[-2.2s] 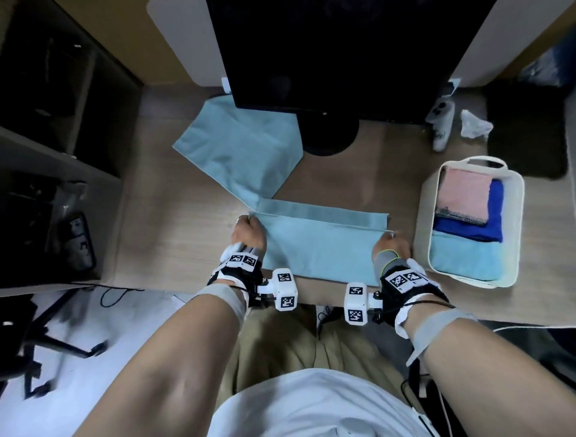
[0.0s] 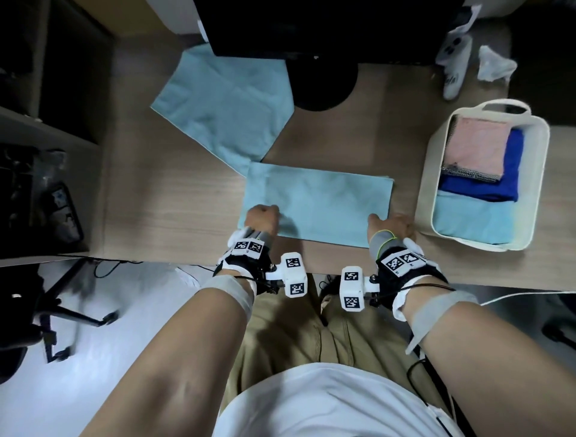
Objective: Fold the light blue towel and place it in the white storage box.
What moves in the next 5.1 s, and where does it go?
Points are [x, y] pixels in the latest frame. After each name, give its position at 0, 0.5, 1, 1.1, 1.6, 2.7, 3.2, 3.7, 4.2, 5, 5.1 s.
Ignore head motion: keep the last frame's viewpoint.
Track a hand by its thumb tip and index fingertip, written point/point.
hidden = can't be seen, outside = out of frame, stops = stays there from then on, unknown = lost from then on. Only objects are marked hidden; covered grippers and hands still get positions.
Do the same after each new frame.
light blue towel: [317, 205] [312, 202] [281, 190] [268, 186] [269, 186] [273, 193] [270, 196] [286, 199] [285, 207] stops
left hand: [275, 209]/[279, 214] [305, 224]/[309, 224] [290, 233]/[302, 224] [280, 226]/[287, 223] [238, 194]/[239, 194] [248, 201]/[252, 201] [235, 196]/[237, 199] [262, 196]/[252, 197] [261, 203]/[267, 211] [265, 197]/[262, 204] [266, 196]/[261, 201]
right hand: [375, 215]/[399, 225] [366, 197]/[374, 213] [289, 190]/[298, 186] [274, 188]/[283, 186] [243, 190]/[244, 189] [295, 210]/[292, 211] [280, 199]/[291, 216] [294, 204]/[305, 213] [307, 223]/[304, 225] [312, 206]/[313, 220] [310, 211]/[312, 218]

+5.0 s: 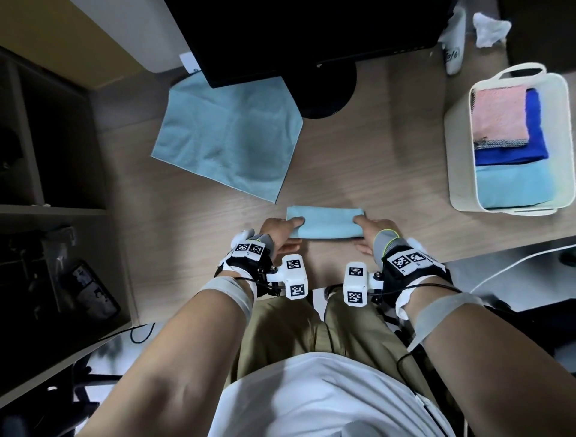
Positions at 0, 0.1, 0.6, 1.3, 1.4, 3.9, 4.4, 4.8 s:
light blue towel: [325, 223] [324, 224] [336, 215] [487, 183] [505, 185] [481, 192] [498, 191] [488, 190]
left hand: [303, 218]/[297, 225] [303, 217]/[298, 223] [310, 214]/[306, 214] [471, 179]/[464, 173] [491, 178]/[485, 175] unknown
right hand: [352, 216]/[354, 228] [350, 220]/[353, 227] [372, 200]/[369, 195] [542, 168]/[540, 168] [562, 170]/[558, 169] [529, 165]/[516, 162] [528, 186]/[528, 186] [527, 182]/[516, 174]

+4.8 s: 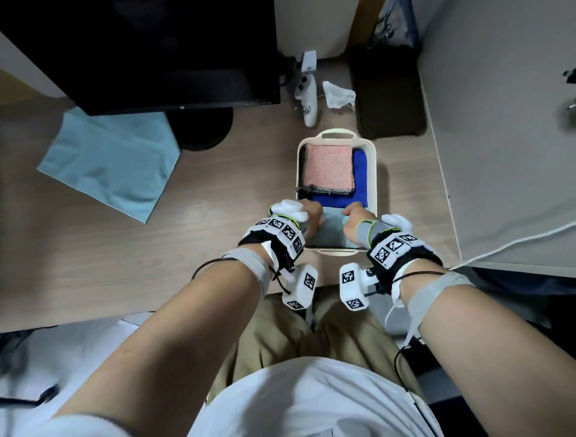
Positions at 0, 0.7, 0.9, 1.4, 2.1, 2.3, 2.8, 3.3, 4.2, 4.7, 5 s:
light blue towel: [332, 229] [352, 223] stops
light blue towel: [113, 160] [113, 160] [113, 160] [105, 156] [106, 177] [125, 201] [136, 222] [127, 208] [127, 213] [59, 120] [85, 154]
right hand: [347, 224]/[347, 216] [237, 203]/[238, 204] [195, 195]/[192, 196] [136, 210]/[147, 188] [121, 232]/[142, 199] [148, 219]/[148, 215] [99, 215]/[104, 210] [144, 181]/[156, 193] [183, 189]/[197, 196] [113, 73]/[138, 81] [155, 150]/[172, 157]

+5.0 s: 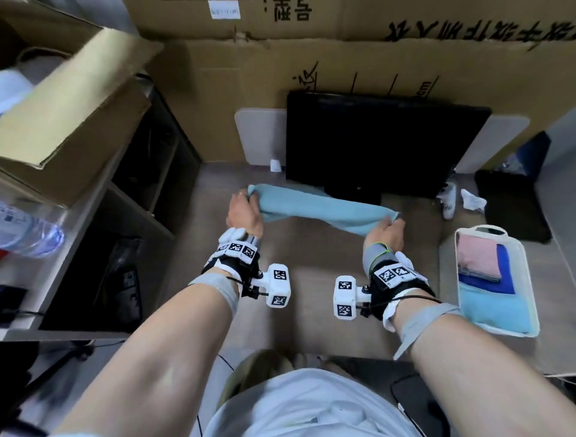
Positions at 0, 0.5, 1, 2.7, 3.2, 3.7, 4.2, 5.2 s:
light blue towel: [320, 208] [311, 296] [303, 292] [302, 289] [301, 290] [303, 300] [309, 298] [321, 294]
left hand: [253, 189]/[250, 195] [253, 280]/[253, 291] [241, 275]/[242, 286] [245, 267]/[244, 266] [246, 312]/[237, 310] [233, 319]/[226, 313] [291, 307]/[286, 302] [261, 307]/[257, 309]
right hand: [392, 215]/[390, 222] [373, 289]/[373, 301] [354, 269]/[357, 280] [351, 279]/[356, 286] [353, 307]/[362, 311] [360, 322]/[372, 320] [354, 305]/[366, 313] [366, 318]/[368, 324]

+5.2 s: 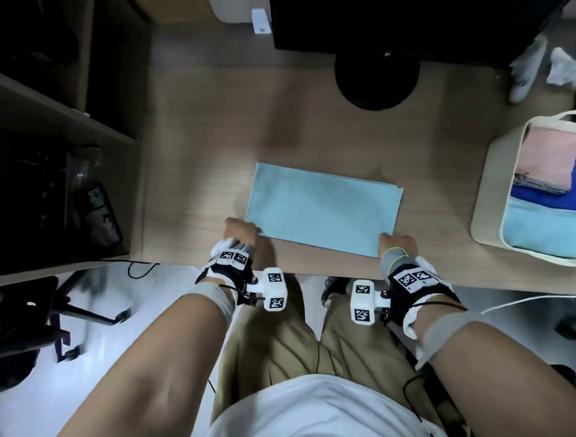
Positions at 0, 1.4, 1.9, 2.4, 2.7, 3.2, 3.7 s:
light blue towel: [323, 209] [287, 191] [286, 196] [281, 202] [304, 198] [461, 222] [560, 207]
left hand: [251, 226]/[247, 228] [252, 204]/[260, 206] [257, 206]/[252, 205] [245, 207]/[243, 205] [276, 189]/[273, 199] [413, 226]/[421, 227] [530, 189]/[524, 182]
right hand: [376, 237]/[377, 242] [267, 201]/[277, 197] [290, 205]/[286, 207] [290, 200]/[301, 211] [309, 207]/[318, 193] [482, 235]/[472, 221] outside

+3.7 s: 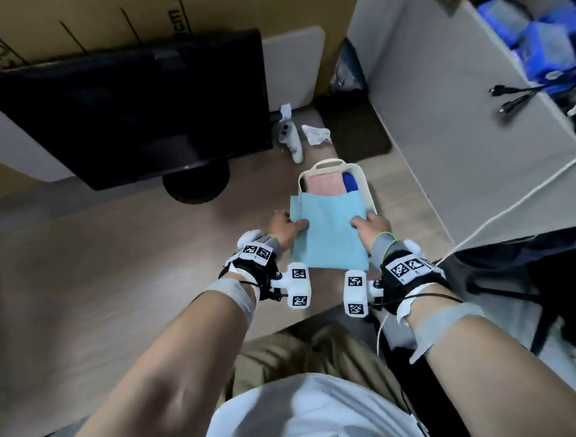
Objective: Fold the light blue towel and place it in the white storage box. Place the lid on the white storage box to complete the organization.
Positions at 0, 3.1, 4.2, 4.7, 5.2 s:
light blue towel: [329, 230] [346, 218] [333, 206] stops
white storage box: [337, 196] [337, 196] [337, 196] [328, 202] [318, 208]
dark rectangular lid: [354, 126] [354, 126] [354, 126] [355, 146] [357, 166]
left hand: [307, 225]/[301, 222] [326, 207]/[326, 208] [308, 168]/[293, 162] unknown
right hand: [351, 223]/[350, 225] [370, 207]/[361, 201] [363, 157]/[362, 166] unknown

